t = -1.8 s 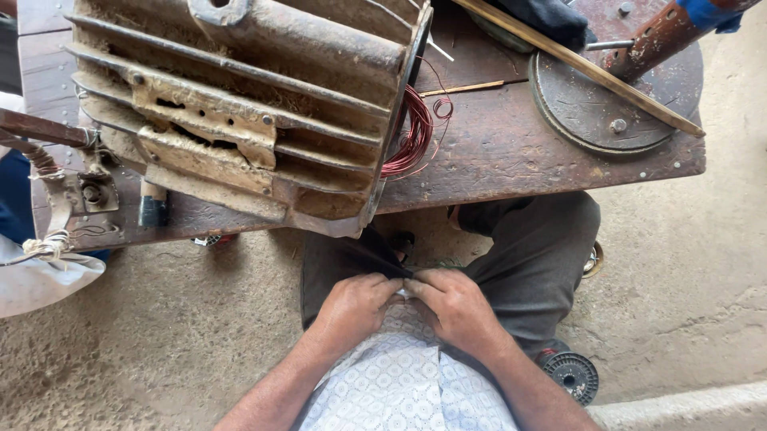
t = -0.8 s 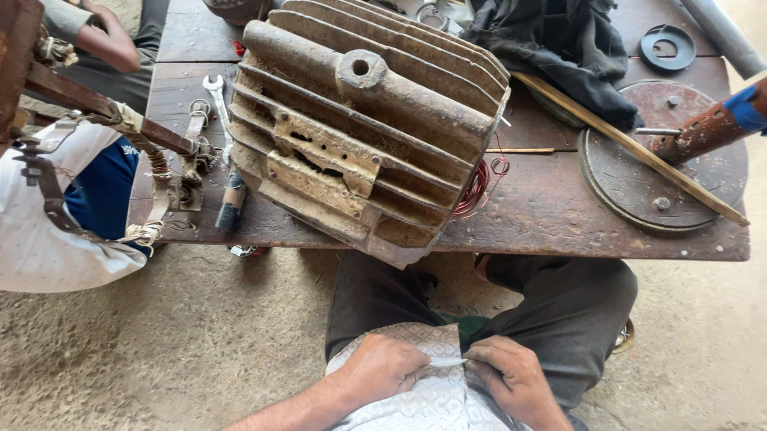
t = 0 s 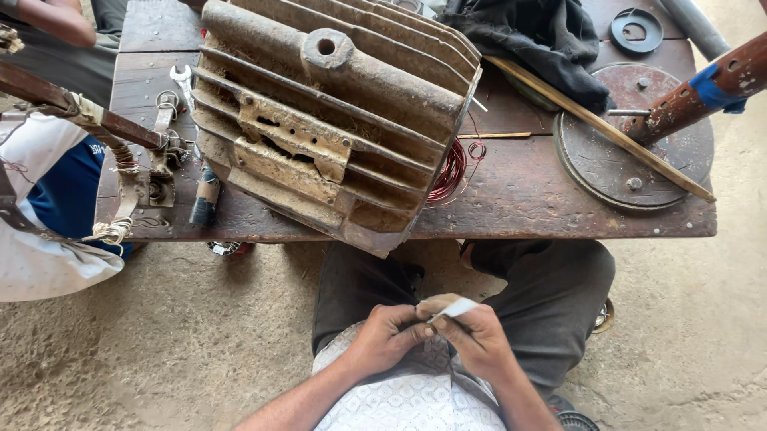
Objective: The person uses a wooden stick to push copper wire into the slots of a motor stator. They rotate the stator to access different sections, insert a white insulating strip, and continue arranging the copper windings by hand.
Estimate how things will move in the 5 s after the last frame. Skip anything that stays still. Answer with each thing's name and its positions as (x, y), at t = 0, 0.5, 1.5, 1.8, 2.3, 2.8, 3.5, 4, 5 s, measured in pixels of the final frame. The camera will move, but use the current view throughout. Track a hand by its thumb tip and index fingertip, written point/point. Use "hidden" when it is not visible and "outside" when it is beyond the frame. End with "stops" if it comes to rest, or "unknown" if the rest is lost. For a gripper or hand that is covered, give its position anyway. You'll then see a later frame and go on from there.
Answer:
white insulating strip: (453, 310) (416, 325) (417, 324) (419, 338) (435, 353) (448, 311) (426, 319) (424, 336) (425, 331)
left hand: (434, 333)/(431, 324) (410, 336)/(414, 320) (409, 337)/(408, 330) (414, 347)/(410, 342) (418, 362)/(412, 356) (417, 324)/(415, 303) (430, 337)/(423, 310) (427, 349)/(417, 331) (422, 336)/(420, 323)
right hand: (436, 321)/(427, 309) (437, 330)/(429, 313) (422, 337)/(419, 320) (423, 345)/(420, 330) (457, 356)/(453, 342) (472, 320)/(480, 299) (430, 331)/(433, 308) (424, 340)/(426, 327) (424, 338)/(430, 321)

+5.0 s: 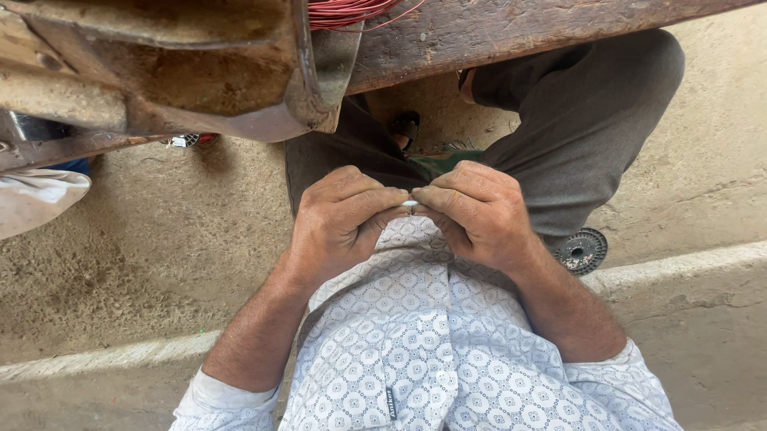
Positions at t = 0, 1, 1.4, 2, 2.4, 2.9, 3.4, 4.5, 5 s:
finned metal motor stator housing: (168, 60) (168, 60) (168, 60) (168, 60) (168, 60) outside outside outside outside
white insulating strip: (410, 204) (391, 192) (400, 202) (363, 179) outside outside outside outside outside
left hand: (407, 209)/(403, 195) (376, 196)/(383, 181) (390, 213)/(391, 202) (340, 180)/(331, 177) outside/(65, 88) outside outside outside outside
right hand: (411, 211)/(415, 191) (413, 211)/(405, 188) (412, 217)/(408, 203) (383, 182)/(385, 168) outside outside outside outside outside

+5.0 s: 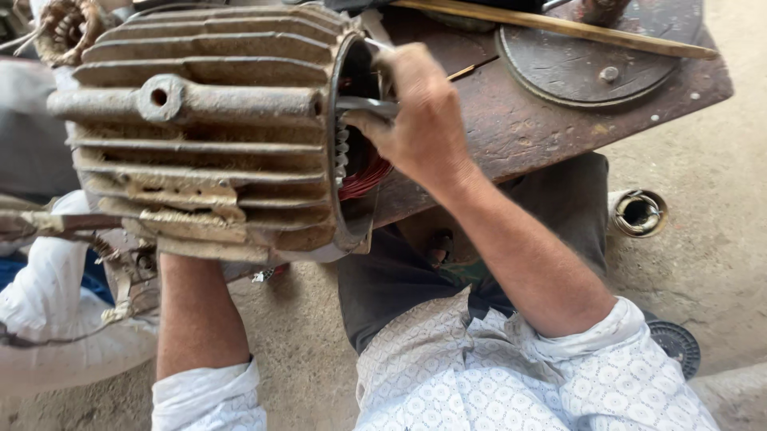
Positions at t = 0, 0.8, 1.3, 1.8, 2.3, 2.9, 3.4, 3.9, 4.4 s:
left hand: (156, 136)/(156, 116) (143, 144)/(142, 126) (177, 129)/(176, 114) (151, 134)/(150, 117) (160, 127)/(159, 111) (178, 139)/(176, 127) (180, 143)/(178, 129) (183, 144)/(180, 131) (198, 143)/(195, 132)
right hand: (345, 110)/(370, 69) (360, 115)/(374, 109) (355, 109)/(361, 111) (350, 112)/(381, 44) (363, 118)/(370, 46) (372, 111)/(386, 121) (351, 105)/(379, 64) (374, 114)/(368, 34) (371, 109)/(386, 111)

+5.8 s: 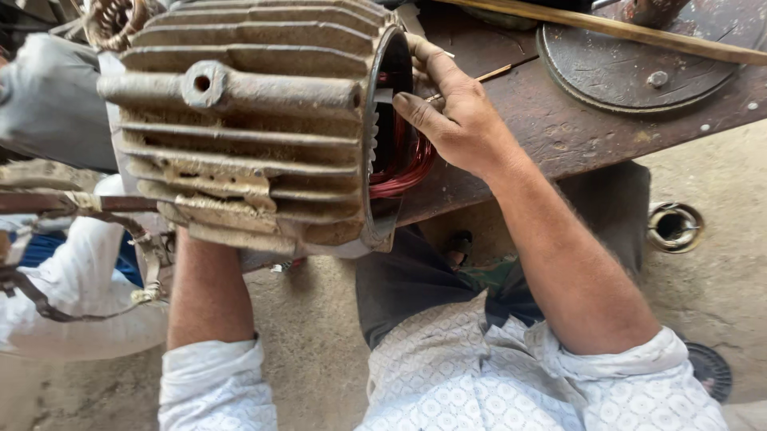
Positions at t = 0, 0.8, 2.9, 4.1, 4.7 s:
finned metal motor stator housing: (258, 129) (251, 126) (354, 88) (388, 3) outside
white insulating strip: (383, 96) (357, 101) hidden hidden hidden
red copper wire coil: (410, 162) (410, 162) hidden (225, 114) (230, 106)
left hand: (228, 130)/(224, 121) (261, 118)/(258, 110) (281, 119)/(278, 117) (263, 107)/(260, 94) (269, 103)/(256, 91)
right hand: (392, 103)/(398, 39) (360, 112)/(374, 49) (398, 12)/outside outside outside

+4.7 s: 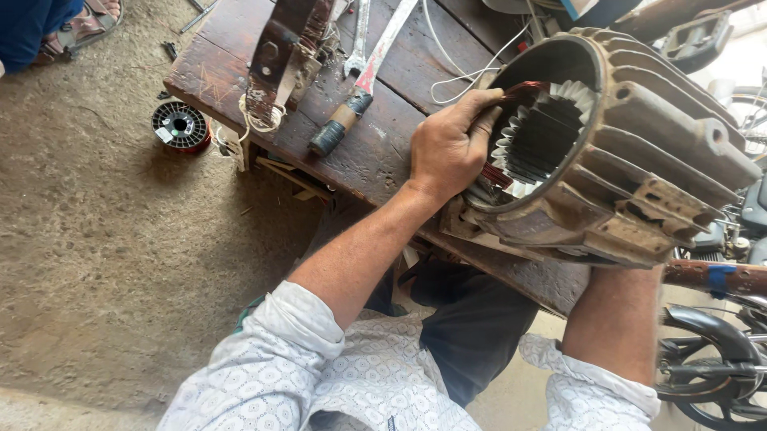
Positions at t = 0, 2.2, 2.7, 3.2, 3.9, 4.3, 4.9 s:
finned metal motor stator housing: (605, 150) (538, 175) (548, 177) (574, 201) stops
red copper wire coil: (508, 96) (537, 246) (514, 236) (503, 227) (503, 227) (514, 231) (510, 237)
right hand: (613, 125)/(637, 102) (633, 230)/(593, 222) (599, 257)/(599, 223) (476, 273)/(499, 261) (498, 263)/(535, 257) (522, 250)/(532, 248) (511, 269)/(541, 246)

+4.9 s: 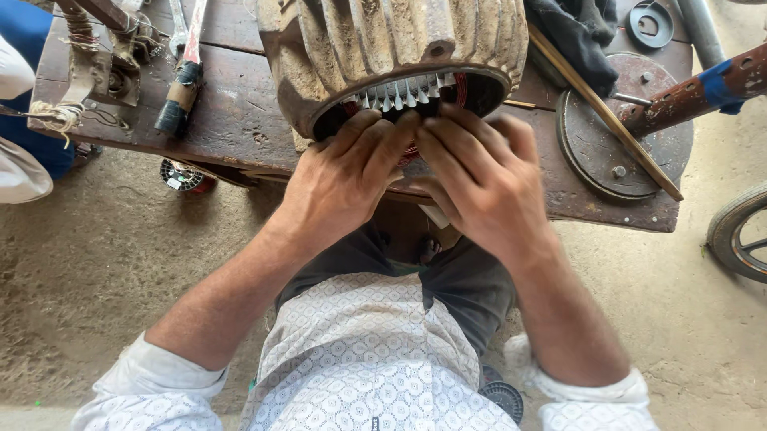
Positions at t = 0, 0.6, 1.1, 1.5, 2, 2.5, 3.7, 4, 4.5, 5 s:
finned metal motor stator housing: (391, 57) (391, 57) (391, 57) (391, 57) (391, 57) (391, 57) (391, 57) (394, 61) (401, 75) (387, 57)
red copper wire coil: (410, 141) (407, 144) (405, 156) (410, 147) (405, 153) (409, 153) (405, 136) (403, 139) stops
left hand: (400, 164)/(407, 112) (399, 148)/(412, 106) (398, 194)/(403, 129) (408, 179)/(403, 124) (407, 178)/(400, 122) (398, 150)/(400, 132) (355, 186)/(290, 144) (372, 158)/(264, 94) (374, 177)/(278, 132) (365, 140)/(258, 93)
right hand: (413, 175)/(428, 135) (429, 152)/(421, 128) (402, 172)/(416, 137) (392, 174)/(414, 148) (402, 167)/(413, 140) (422, 147)/(415, 133) (459, 169)/(510, 130) (428, 146)/(467, 95) (445, 174)/(461, 152) (415, 163)/(479, 134)

